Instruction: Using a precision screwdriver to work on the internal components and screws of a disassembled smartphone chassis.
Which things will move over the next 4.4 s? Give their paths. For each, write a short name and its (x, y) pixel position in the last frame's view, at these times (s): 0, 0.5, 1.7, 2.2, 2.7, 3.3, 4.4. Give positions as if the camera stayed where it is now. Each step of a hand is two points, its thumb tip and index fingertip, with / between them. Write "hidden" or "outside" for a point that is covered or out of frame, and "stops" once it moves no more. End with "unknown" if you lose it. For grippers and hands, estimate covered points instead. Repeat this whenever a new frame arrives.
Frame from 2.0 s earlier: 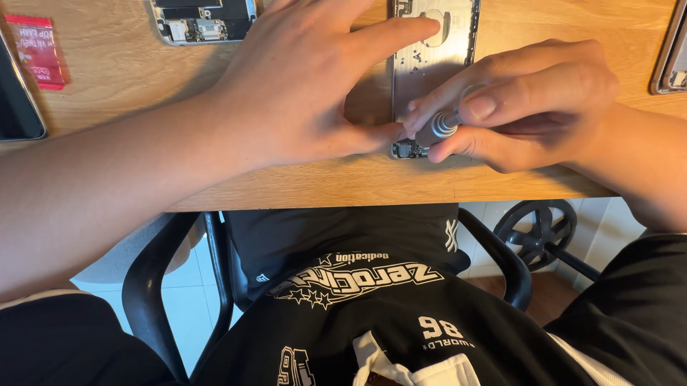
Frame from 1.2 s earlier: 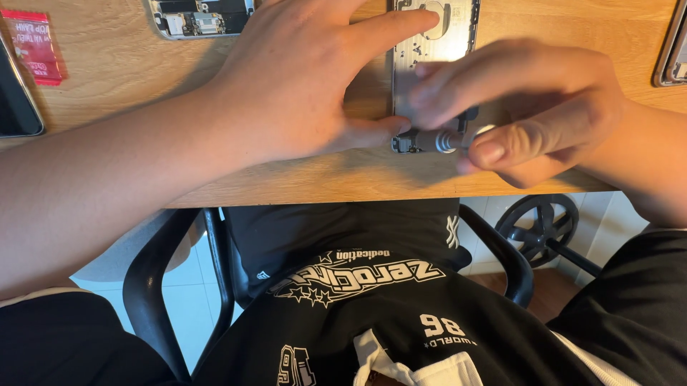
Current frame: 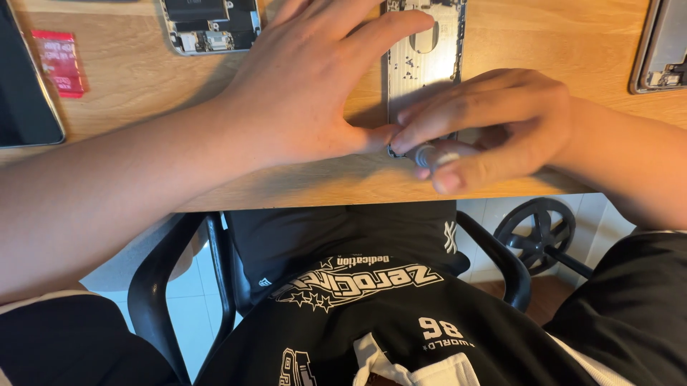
silver precision screwdriver: (425, 157) (453, 16) (458, 18) (455, 18) (454, 19) (461, 27) (447, 139)
left hand: (401, 142)/(424, 22) (406, 130)/(414, 21) (407, 78)/(404, 74) (414, 81)/(402, 74) (411, 79)/(405, 77) (411, 99)/(406, 70) (403, 129)/(419, 60)
right hand: (448, 190)/(426, 171) (445, 47)/outside (446, 49)/(449, 34) (447, 36)/(447, 33) (446, 40)/(449, 29) (457, 51)/outside (443, 169)/(467, 143)

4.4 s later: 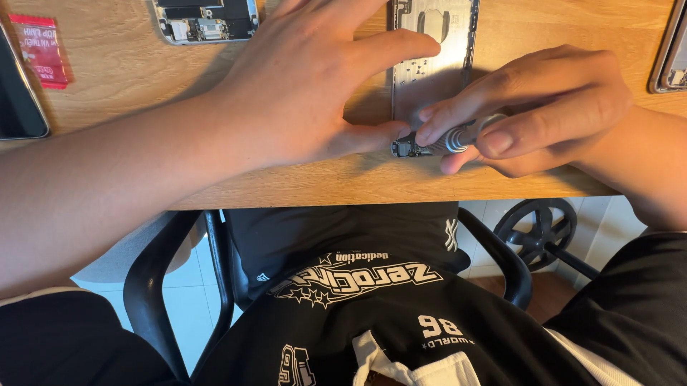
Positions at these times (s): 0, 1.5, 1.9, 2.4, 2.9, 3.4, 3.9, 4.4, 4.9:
silver precision screwdriver: (457, 139) (471, 184) (456, 170) (469, 5) (468, 3) (475, 12) (476, 15) (479, 23) (472, 129)
left hand: (408, 126)/(428, 53) (403, 130)/(432, 40) (411, 128)/(431, 29) (408, 129)/(428, 20) (409, 114)/(416, 32) (419, 69)/(415, 67) (417, 69)/(418, 70) (420, 90)/(437, 48) (405, 132)/(427, 36)
right hand: (451, 171)/(479, 145) (490, 227)/(475, 206) (462, 216)/(465, 202) (466, 24)/(472, 13) (474, 13)/(469, 15) (465, 34)/outside (463, 43)/outside (465, 52)/outside (465, 160)/(499, 134)

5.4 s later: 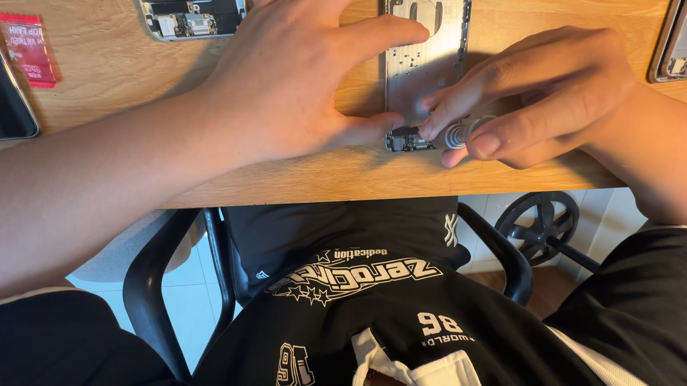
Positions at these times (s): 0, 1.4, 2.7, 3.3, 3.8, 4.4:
silver precision screwdriver: (455, 135) (478, 176) (460, 13) (475, 3) (475, 9) (476, 15)
left hand: (408, 122)/(416, 31) (402, 121)/(419, 33) (400, 118)/(413, 26) (412, 87)/(410, 69) (415, 79)/(413, 69) (415, 78)/(413, 71)
right hand: (453, 156)/(469, 144) (493, 211)/(500, 206) (451, 59)/outside (457, 47)/outside (455, 53)/outside (455, 64)/outside

